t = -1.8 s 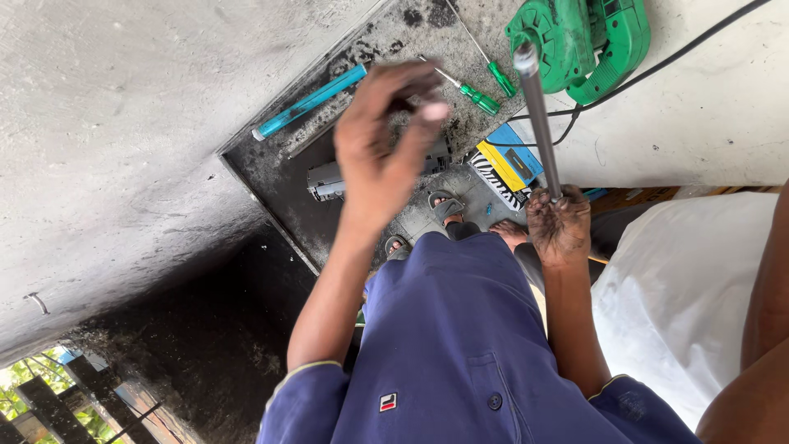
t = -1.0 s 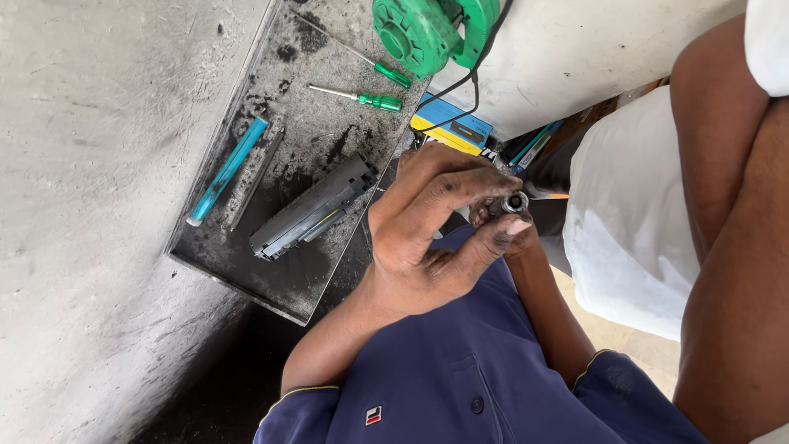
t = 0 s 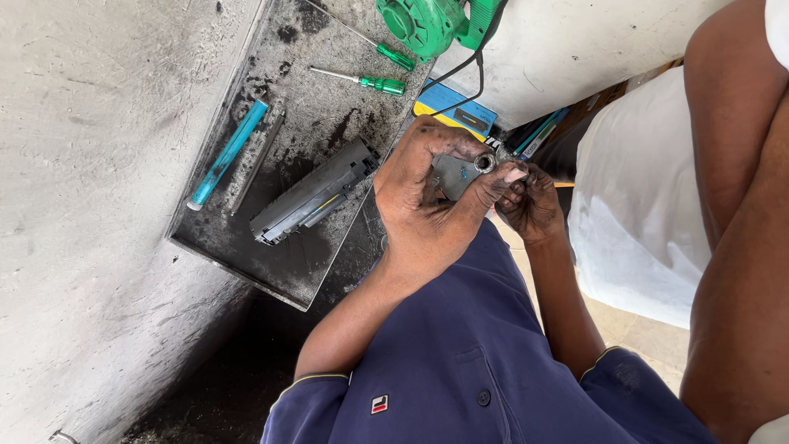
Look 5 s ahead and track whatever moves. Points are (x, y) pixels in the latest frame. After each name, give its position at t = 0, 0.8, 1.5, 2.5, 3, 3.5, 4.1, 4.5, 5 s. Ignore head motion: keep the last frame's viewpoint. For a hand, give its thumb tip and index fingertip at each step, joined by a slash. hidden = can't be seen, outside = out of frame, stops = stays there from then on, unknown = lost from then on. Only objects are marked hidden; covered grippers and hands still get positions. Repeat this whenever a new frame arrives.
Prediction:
black toner cartridge: (316, 192) (316, 192) (295, 159) (319, 160) (321, 159) (321, 160) (326, 163) (323, 166) (330, 165)
dark gray metal roller: (498, 170) (441, 183) (235, 187) (171, 232) (171, 230) (162, 236) (167, 231) (181, 210) (179, 197)
left hand: (512, 172)/(477, 158) (446, 158)/(419, 143) (261, 217)/(220, 190) (277, 217)/(247, 207) (279, 217)/(249, 208) (280, 218)/(252, 210) (281, 221)/(253, 212) (276, 224)/(249, 212) (268, 220)/(235, 213)
right hand: (534, 177)/(522, 172) (528, 129)/(529, 130) (419, 77)/(416, 76) (348, 116)/(344, 115) (345, 118)/(342, 116) (339, 119)/(334, 112) (346, 118)/(336, 111) (345, 122)/(338, 111) (344, 142)/(346, 104)

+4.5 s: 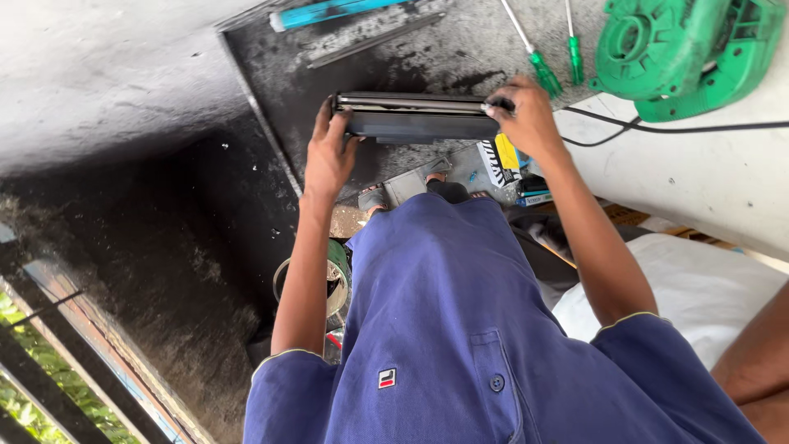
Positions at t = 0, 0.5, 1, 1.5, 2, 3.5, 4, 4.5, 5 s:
black toner cartridge: (417, 121) (426, 121) (420, 132) (414, 133) (408, 136) (423, 146) (420, 152) (419, 157) (417, 158)
dark gray metal roller: (417, 104) (444, 99) (444, 99) hidden hidden hidden hidden hidden hidden
large green-handled screwdriver: (533, 53) (533, 53) (533, 53) (533, 53) (533, 53) (547, 192) stops
left hand: (356, 137)/(349, 107) (367, 135)/(352, 104) (476, 130)/(479, 104) (476, 132)/(474, 113) (457, 167)/(470, 110) (447, 195)/(475, 148) (441, 202)/(469, 156) stops
right hand: (490, 117)/(495, 103) (475, 131)/(504, 104) (465, 148)/(491, 113) (469, 158)/(491, 121) (486, 145)/(506, 123) (547, 207)/(551, 202) stops

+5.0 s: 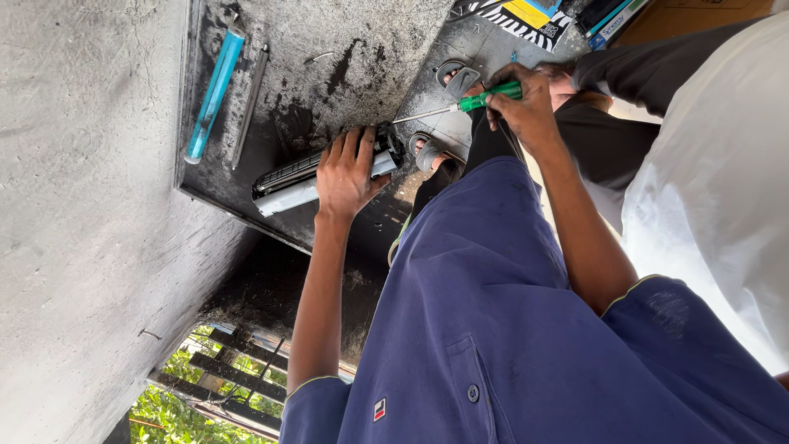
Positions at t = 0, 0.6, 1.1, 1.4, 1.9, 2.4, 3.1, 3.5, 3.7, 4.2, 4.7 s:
right hand: (487, 94)/(490, 89) (485, 86)/(495, 77) (487, 70)/(494, 74) (486, 81)/(496, 75) (493, 87)/(501, 82) (491, 78)/(496, 80) (490, 84)/(500, 77) (495, 79)/(498, 76) (498, 77)/(502, 86) (494, 67)/(500, 77) (494, 72)/(502, 71)

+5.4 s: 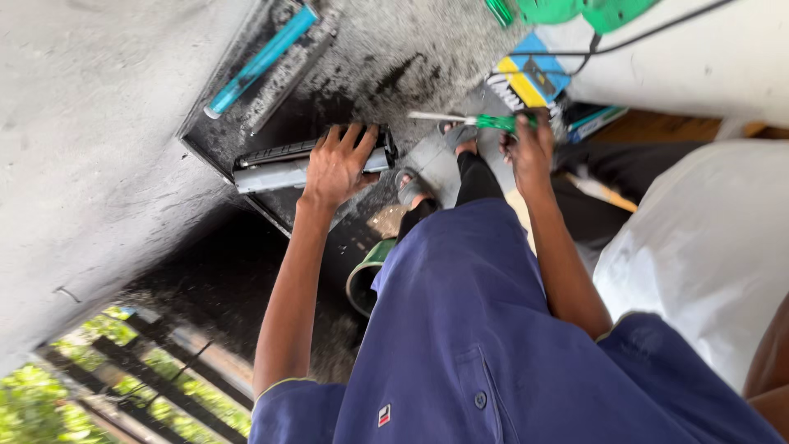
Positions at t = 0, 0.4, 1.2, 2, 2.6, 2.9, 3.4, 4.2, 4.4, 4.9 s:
black toner cartridge: (313, 160) (301, 174) (310, 174) (312, 175) stops
large green-handled screwdriver: (477, 121) (428, 33) (419, 47) stops
left hand: (374, 183)/(372, 127) (372, 190)/(366, 137) (377, 155)/(373, 133) (383, 157)/(377, 129) (388, 162)/(382, 135) (388, 164)/(380, 143) (392, 165)/(380, 153) stops
right hand: (521, 116)/(520, 110) (448, 66)/(463, 49) (392, 183)/(388, 135) (406, 180)/(377, 141) (415, 156)/(391, 145) (409, 146)/(393, 148) (409, 147)/(392, 151) stops

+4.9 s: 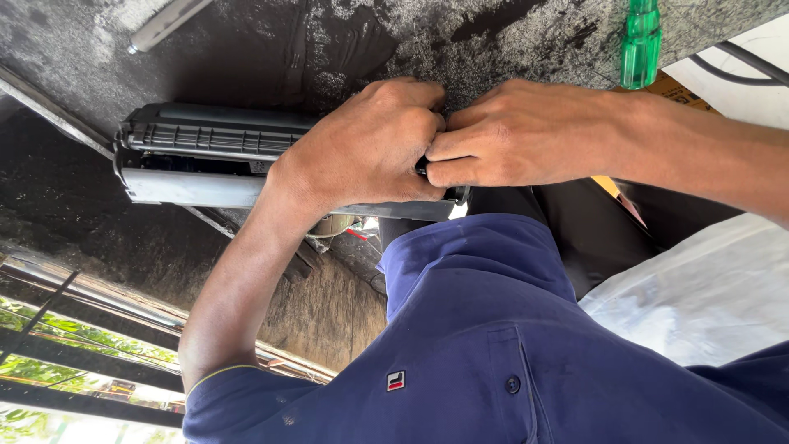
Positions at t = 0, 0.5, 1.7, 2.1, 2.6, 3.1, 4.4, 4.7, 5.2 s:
black toner cartridge: (284, 162) (285, 163) (291, 161) (290, 160) (290, 159) (287, 160) (276, 162) (267, 161) (259, 165)
large green-handled screwdriver: (642, 15) (642, 15) (570, 156) (566, 157) (569, 149) (567, 144) (664, 32) (665, 23) (665, 23)
left hand: (435, 183)/(424, 152) (442, 187)/(438, 123) (430, 186)/(429, 112) (430, 189)/(427, 120) (430, 187)/(427, 118) (425, 186)/(425, 118) (432, 188)/(431, 124) (434, 193)/(430, 123) (430, 193)/(416, 128)
right hand: (474, 168)/(445, 170) (527, 130)/(531, 119) (614, 169)/(619, 157) (611, 170)/(613, 157) (640, 155)/(639, 139) (648, 137)/(637, 131) (636, 25)/outside (492, 188)/(469, 168) (475, 179)/(440, 170)

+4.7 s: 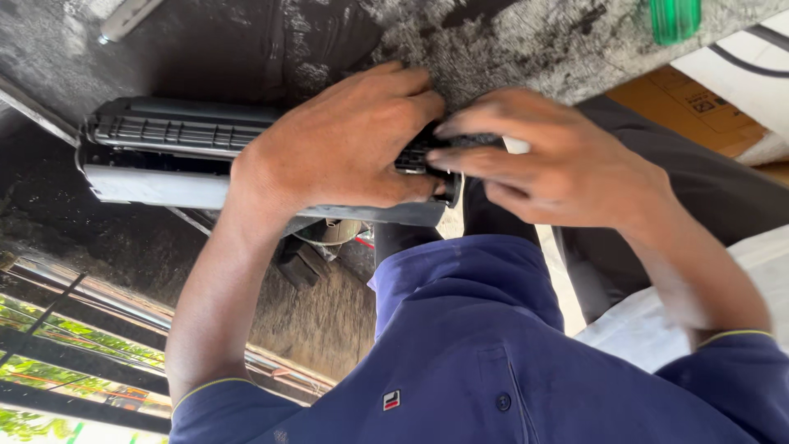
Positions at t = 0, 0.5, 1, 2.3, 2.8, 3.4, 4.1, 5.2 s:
black toner cartridge: (261, 160) (255, 165) (257, 167) (267, 167) (272, 170) (273, 174) (257, 172) (260, 169)
left hand: (431, 195)/(428, 123) (427, 196)/(414, 128) (427, 198)/(420, 124) (436, 191)/(422, 123) (440, 197)/(428, 122) (438, 201)/(426, 124) (434, 202)/(434, 117) (438, 211)/(446, 131)
right hand: (492, 191)/(467, 170) (475, 181)/(438, 172) (491, 176)/(451, 177) (485, 193)/(444, 181) (484, 192)/(455, 182) (494, 199)/(446, 179) (516, 222)/(464, 195) (481, 225)/(481, 198)

